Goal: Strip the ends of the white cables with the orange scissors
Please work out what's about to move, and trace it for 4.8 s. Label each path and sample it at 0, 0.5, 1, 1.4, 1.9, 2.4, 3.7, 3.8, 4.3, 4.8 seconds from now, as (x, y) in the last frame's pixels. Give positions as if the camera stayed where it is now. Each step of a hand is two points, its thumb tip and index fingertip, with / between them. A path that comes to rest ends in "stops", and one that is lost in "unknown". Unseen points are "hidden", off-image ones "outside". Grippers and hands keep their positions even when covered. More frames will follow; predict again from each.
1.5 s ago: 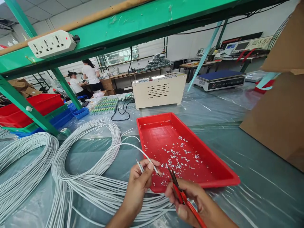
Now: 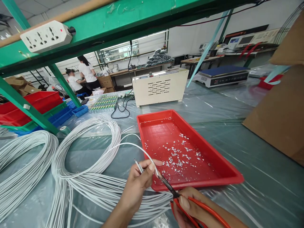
orange-handled scissors: (180, 199) (180, 201) (193, 191) (192, 195) (189, 198) (185, 199) (186, 196) stops
white cable: (145, 153) (145, 154) (148, 164) (151, 171) (150, 177) (149, 173) (150, 174) (150, 172) (151, 163) (151, 169)
white cable ends: (139, 167) (141, 168) (144, 178) (146, 184) (148, 189) (147, 187) (150, 188) (150, 187) (148, 179) (150, 185)
left hand: (155, 163)/(162, 164) (155, 164)/(162, 163) (161, 170)/(166, 169) (165, 177)/(170, 173) (166, 180)/(171, 175) (165, 177)/(169, 175) (167, 178)/(171, 175) (166, 178)/(171, 177) (162, 170)/(167, 171) (167, 174)/(172, 177)
right hand: (176, 194)/(180, 226) (170, 209)/(182, 217) (174, 185)/(177, 189) (175, 181)/(175, 183) (176, 183)/(176, 187) (180, 189)/(178, 195) (181, 185)/(177, 190) (181, 186)/(177, 190) (180, 184)/(177, 186) (179, 186)/(174, 186)

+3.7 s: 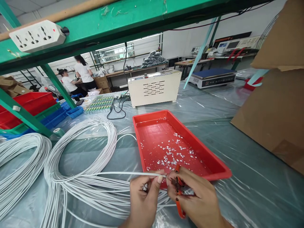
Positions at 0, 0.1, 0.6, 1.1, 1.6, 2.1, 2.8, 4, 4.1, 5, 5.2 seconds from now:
orange-handled scissors: (179, 193) (179, 193) (183, 193) (181, 193) (174, 192) (184, 194) (196, 194) (180, 186) (178, 184) (182, 183) (183, 183)
white cable: (145, 174) (145, 172) (146, 162) (146, 168) (146, 166) (147, 162) (149, 168) (142, 151) stops
white cable: hidden hidden hidden hidden hidden hidden hidden (153, 167) (156, 168) (160, 175) (163, 173)
white cable ends: (145, 187) (145, 186) (143, 179) (146, 184) (146, 183) (143, 175) (143, 185) (150, 166) (153, 166) (142, 174) (141, 174)
left hand: (161, 176)/(165, 174) (161, 176)/(165, 175) (157, 169)/(162, 170) (161, 173)/(166, 175) (162, 172)/(166, 177) (157, 168)/(161, 168) (165, 177)/(166, 176) (160, 176)/(152, 173) (162, 179)/(154, 175) (167, 178)/(169, 179) (167, 179)/(168, 179)
right hand: (175, 182)/(171, 187) (175, 184)/(171, 187) (173, 181)/(171, 184) (173, 183)/(169, 184) (173, 187)/(169, 189) (168, 177)/(167, 181) (176, 177)/(174, 183) (167, 174)/(168, 181) (164, 174)/(165, 179) (163, 175)/(163, 172) (163, 175)/(163, 170)

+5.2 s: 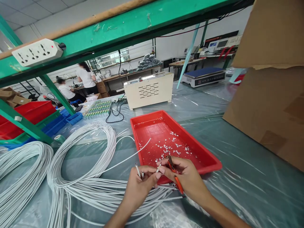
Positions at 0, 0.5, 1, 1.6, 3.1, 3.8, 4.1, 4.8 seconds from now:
orange-handled scissors: (175, 176) (176, 180) (176, 181) (171, 178) (171, 180) (171, 179) (171, 180) (181, 183)
white cable: (158, 169) (158, 169) (156, 170) (151, 167) (152, 170) (154, 170) (154, 169) (158, 167)
white cable ends: (138, 172) (136, 175) (142, 173) (132, 174) (138, 191) (137, 183) (140, 188) (140, 186)
left hand: (161, 174)/(163, 174) (160, 173)/(160, 173) (162, 174)/(168, 178) (152, 169)/(153, 169) (152, 176)/(155, 173) (153, 173)/(158, 174) (154, 175)/(158, 175) (157, 175)/(160, 169)
right hand: (158, 170)/(158, 167) (159, 171)/(161, 174) (160, 171)/(160, 174) (160, 172)/(177, 181) (160, 175)/(177, 184) (160, 175)/(175, 182) (160, 177)/(175, 183) (162, 167)/(163, 171)

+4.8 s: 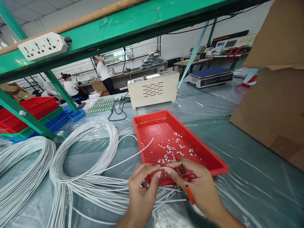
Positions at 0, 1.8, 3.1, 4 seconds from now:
orange-handled scissors: (187, 185) hidden (173, 197) (171, 190)
white cable: (162, 168) (137, 159) (140, 161) (148, 165)
white cable ends: (143, 186) (126, 175) (133, 174) (139, 180)
left hand: (161, 176)/(165, 170) (145, 162)/(150, 164) (147, 164)/(151, 172) (156, 171)/(160, 181)

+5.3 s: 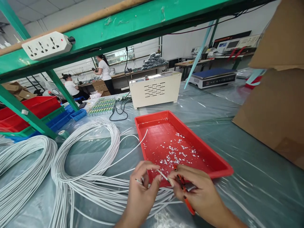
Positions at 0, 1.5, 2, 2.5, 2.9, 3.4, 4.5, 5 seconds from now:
orange-handled scissors: (183, 190) (177, 186) (184, 175) (183, 166) (183, 187) (177, 181) (180, 180) (172, 188)
white cable: (161, 174) (165, 176) (163, 172) (161, 171) (163, 171) (164, 171) (164, 169) (149, 165)
white cable ends: (140, 182) (146, 179) (145, 176) (143, 177) (145, 178) (150, 181) (148, 175) (139, 172)
left hand: (162, 175)/(162, 172) (167, 177)/(167, 178) (165, 172)/(165, 175) (163, 172)/(161, 173) (166, 174)/(164, 176) (168, 174)/(168, 176) (162, 168)/(174, 181) (155, 168)/(162, 175)
right hand: (175, 182)/(172, 188) (175, 178)/(170, 180) (180, 169)/(173, 167) (178, 162)/(178, 165) (168, 174)/(166, 178) (169, 175)/(169, 177) (178, 173)/(172, 174) (174, 181)/(164, 180)

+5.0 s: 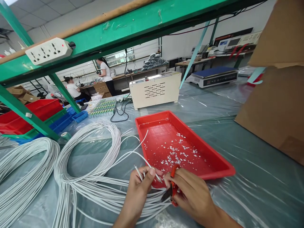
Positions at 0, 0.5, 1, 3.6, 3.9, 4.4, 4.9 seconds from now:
orange-handled scissors: (172, 188) (177, 163) (182, 163) hidden (178, 191) stops
white cable ends: (139, 173) (138, 173) (136, 172) (136, 171) (137, 179) (139, 185) (140, 183)
left hand: (155, 168)/(162, 175) (154, 166)/(161, 171) (152, 165)/(159, 170) (152, 166)/(150, 177) (157, 171)/(154, 181) (162, 175)/(159, 185) (160, 173)/(159, 183)
right hand: (174, 181)/(164, 180) (178, 163)/(174, 160) (182, 164)/(178, 161) unknown

